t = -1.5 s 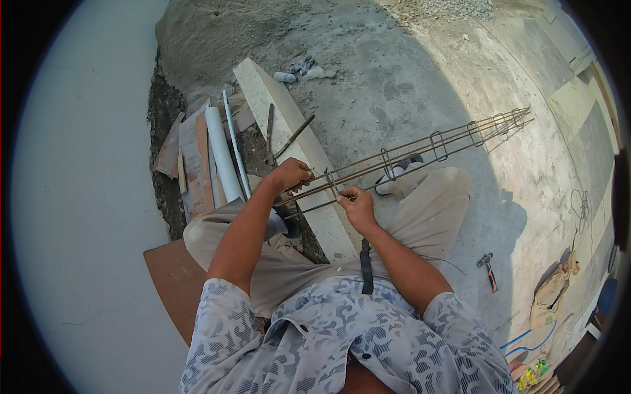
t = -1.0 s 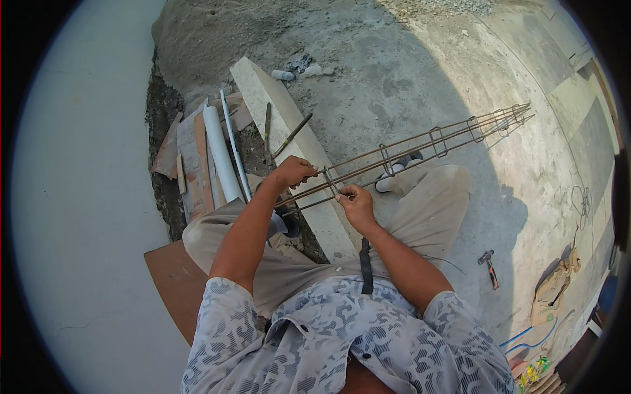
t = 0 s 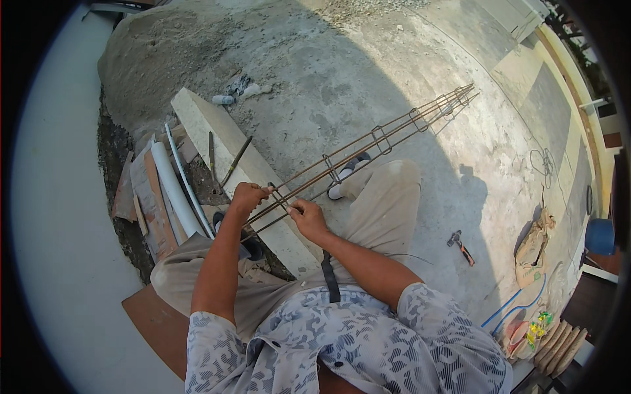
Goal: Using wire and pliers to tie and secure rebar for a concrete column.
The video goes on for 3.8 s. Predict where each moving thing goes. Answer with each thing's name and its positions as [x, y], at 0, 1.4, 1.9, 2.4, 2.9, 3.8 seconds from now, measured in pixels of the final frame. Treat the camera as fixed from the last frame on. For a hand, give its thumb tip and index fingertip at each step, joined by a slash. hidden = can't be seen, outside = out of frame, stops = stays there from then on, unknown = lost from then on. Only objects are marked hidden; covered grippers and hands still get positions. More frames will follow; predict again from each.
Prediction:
left hand: [273, 189]/[266, 199] [282, 193]/[272, 196] [281, 193]/[275, 192] [280, 194]/[275, 194] [285, 197]/[279, 196] [286, 206]/[285, 200]
right hand: [290, 209]/[292, 207] [291, 215]/[291, 213] [289, 216]/[290, 214] [289, 198]/[292, 197] [287, 186]/[299, 188] [301, 211]/[307, 209]

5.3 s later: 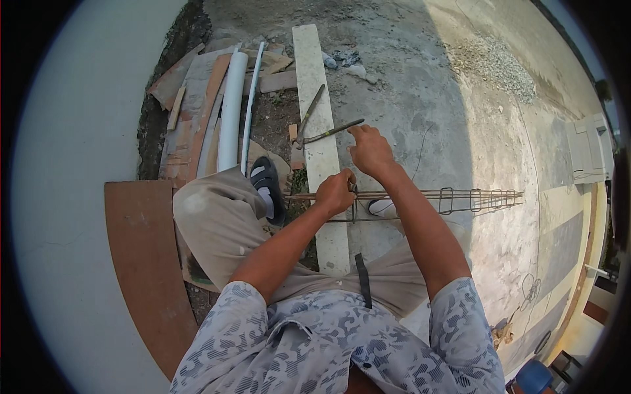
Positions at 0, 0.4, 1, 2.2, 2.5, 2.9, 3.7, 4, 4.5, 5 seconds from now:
long rebar cage with stirrups: [419, 202] [416, 203] [447, 215] [418, 203] [419, 205] [432, 206] stops
long-handled pliers: [315, 126] [318, 132] [398, 188] [410, 210] [395, 203] [393, 203] [429, 199] [437, 201] [444, 196] [447, 189]
thin tie wire: [422, 153] [419, 147] [418, 147] [402, 154] [401, 154] [404, 157] [398, 158] [393, 156] [391, 153] [401, 170]
left hand: [350, 195]/[350, 183] [352, 196]/[353, 185] [391, 202]/[397, 191] [331, 191]/[326, 174] [323, 192]/[309, 192] [319, 191]/[308, 194] [314, 197]/[300, 201] [312, 200]/[300, 205] [310, 204]/[300, 209] [315, 203]/[304, 210]
right hand: [351, 145]/[353, 131] [352, 143]/[353, 139] [399, 214]/[403, 207] [392, 220]/[394, 224] [379, 219]/[384, 220] [379, 215]/[385, 214] [437, 189]/[433, 191] [431, 189]/[428, 191] [432, 187]/[433, 189] [434, 183]/[435, 184]

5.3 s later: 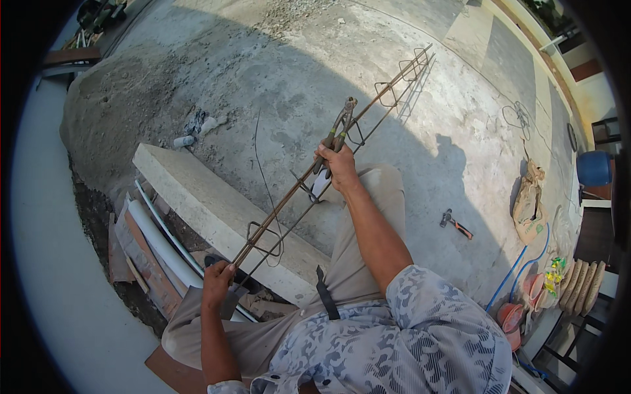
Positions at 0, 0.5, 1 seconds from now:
long-handled pliers: [337, 133] [347, 139] [314, 191]
thin tie wire: [261, 172] [283, 164] [271, 182]
left hand: [233, 265]/[233, 275] [262, 251]/[262, 263] [256, 248]/[253, 255]
right hand: [321, 145]/[323, 143] [332, 143]/[335, 142] [302, 221]/[307, 212]

